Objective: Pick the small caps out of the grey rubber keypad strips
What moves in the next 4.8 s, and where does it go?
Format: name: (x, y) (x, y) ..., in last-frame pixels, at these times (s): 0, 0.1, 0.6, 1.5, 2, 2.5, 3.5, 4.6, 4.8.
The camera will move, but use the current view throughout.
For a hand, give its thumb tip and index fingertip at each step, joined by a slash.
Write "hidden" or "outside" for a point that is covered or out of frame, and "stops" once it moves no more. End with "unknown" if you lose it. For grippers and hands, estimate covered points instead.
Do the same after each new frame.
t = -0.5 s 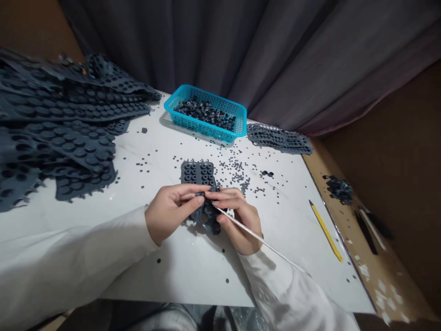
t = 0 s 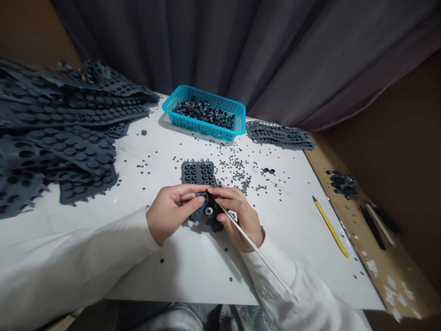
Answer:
long white craft knife: (254, 246) (257, 246) (263, 239) (266, 239) (274, 236) (274, 261) (264, 241) (258, 253) (254, 252)
left hand: (207, 197)/(208, 189) (208, 197)/(209, 188) (207, 197)/(209, 190) (209, 194)/(208, 189) (205, 191)/(206, 184) (205, 188)/(206, 182) (212, 210)/(211, 195) (211, 205)/(210, 195) (210, 203)/(207, 196)
right hand: (220, 218)/(214, 206) (221, 217)/(215, 204) (221, 219)/(215, 208) (233, 206)/(227, 196) (244, 205)/(239, 192) (247, 230)/(227, 211) (225, 211)/(220, 204) (216, 216)/(210, 212) (216, 217)/(211, 208)

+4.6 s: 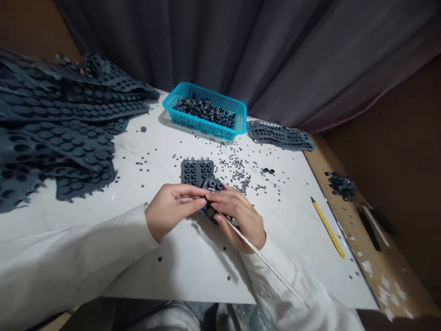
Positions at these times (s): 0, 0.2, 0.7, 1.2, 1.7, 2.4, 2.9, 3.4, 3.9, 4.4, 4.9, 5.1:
long white craft knife: (258, 253) (254, 252) (269, 223) (269, 231) (268, 231) (267, 235) (264, 247) (260, 246) (276, 232) (271, 235) (275, 231) (288, 226)
left hand: (211, 204)/(210, 194) (210, 202)/(207, 195) (211, 207)/(212, 197) (209, 208)/(209, 197) (211, 208)/(207, 196) (209, 207)/(207, 196) (211, 205)/(207, 196) (210, 205)/(206, 195) (210, 207)/(208, 195) (210, 210)/(209, 192) (206, 198)/(204, 188) (202, 190)/(193, 188)
right hand: (216, 216)/(210, 211) (216, 216)/(211, 207) (230, 205)/(222, 202) (220, 211)/(215, 209) (220, 210)/(215, 207) (220, 212)/(215, 207) (217, 214)/(211, 208) (220, 213)/(214, 203) (241, 201)/(233, 194) (228, 205)/(223, 199) (237, 198)/(232, 192) (257, 183)/(249, 174)

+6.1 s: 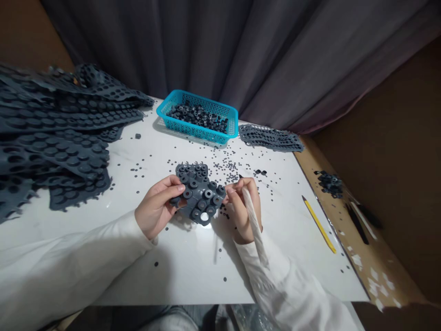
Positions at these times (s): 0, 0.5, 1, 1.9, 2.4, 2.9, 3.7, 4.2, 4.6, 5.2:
long white craft knife: (254, 222) (240, 231) (243, 237) (252, 229) (255, 235) (257, 234) (252, 243) (257, 238) (255, 238) (259, 234)
left hand: (189, 185)/(178, 186) (192, 188)/(179, 180) (197, 214)/(192, 189) (201, 206)/(200, 199) (200, 203)/(199, 198) (199, 204)/(197, 201) stops
right hand: (231, 187)/(240, 189) (211, 209)/(235, 207) (212, 215)/(232, 208) (215, 214)/(212, 204) (212, 216)/(211, 214) (212, 218)/(212, 215) (210, 223)/(208, 220) (212, 224)/(210, 216) (211, 223)/(209, 218) (215, 219)/(212, 212)

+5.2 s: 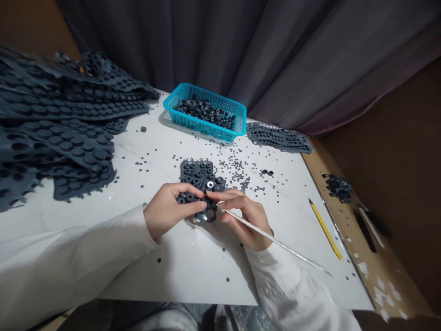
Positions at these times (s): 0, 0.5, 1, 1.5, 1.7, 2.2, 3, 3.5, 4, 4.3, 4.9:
long white craft knife: (270, 237) (264, 241) (261, 248) (274, 233) (273, 234) (269, 235) (255, 257) (272, 237) (271, 235) (270, 236) (256, 246)
right hand: (223, 219)/(220, 211) (219, 222)/(216, 216) (216, 216)/(213, 212) (229, 214)/(227, 208) (226, 217)/(224, 211) (222, 218)/(221, 212) (213, 219)/(209, 213) (226, 215)/(221, 208) (224, 216)/(220, 210) (223, 217)/(220, 210) (217, 214)/(213, 209)

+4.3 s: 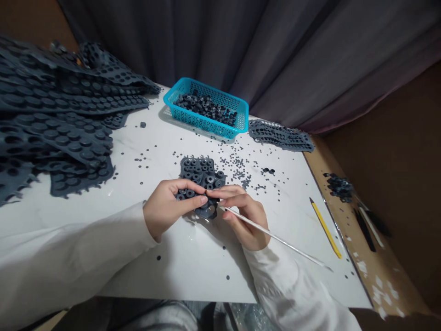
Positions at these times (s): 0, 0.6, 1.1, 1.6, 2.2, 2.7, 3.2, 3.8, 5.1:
grey rubber keypad strip with caps: (201, 184) (201, 184) (201, 183) (202, 184) (201, 184) (201, 183) (201, 183) (201, 184) (220, 152)
long white craft knife: (273, 235) (258, 246) (273, 229) (271, 235) (271, 246) (277, 226) (276, 232) (269, 252) (255, 221)
left hand: (208, 197)/(204, 194) (208, 202)/(203, 198) (207, 198)/(201, 194) (207, 199)/(201, 196) (207, 201)/(201, 198) (208, 201)/(203, 193) (205, 198)/(201, 195) (207, 201)/(203, 198) (228, 173)/(222, 145)
right hand: (225, 215)/(221, 209) (218, 213)/(214, 207) (227, 212)/(222, 208) (223, 216)/(220, 210) (224, 216)/(218, 207) (233, 209)/(226, 204) (226, 215)/(222, 209) (220, 222)/(213, 213) (240, 182)/(234, 191)

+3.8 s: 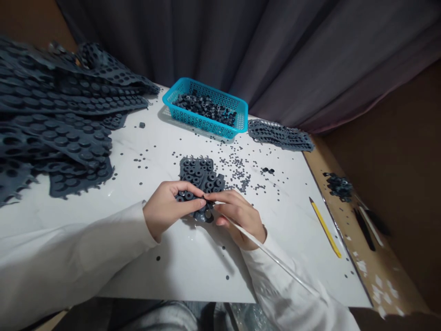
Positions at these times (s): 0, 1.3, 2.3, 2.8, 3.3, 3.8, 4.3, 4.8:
grey rubber keypad strip with caps: (200, 184) (218, 152) (206, 187) stops
long white craft knife: (268, 252) (254, 221) (252, 213) (253, 219) (253, 227) (256, 232) (258, 234) (260, 239)
left hand: (206, 201)/(202, 198) (226, 174)/(221, 145) (195, 228)/(198, 225) (197, 225)/(197, 224) (196, 224)/(198, 223) (196, 224)/(198, 223) (199, 225)/(198, 223) (195, 226)/(198, 223)
right hand: (219, 223)/(212, 213) (239, 182)/(233, 191) (208, 212)/(223, 222) (206, 217)/(220, 225) (208, 233)/(210, 231) (208, 234)/(211, 236) (209, 236)/(212, 238) (215, 219)/(216, 222)

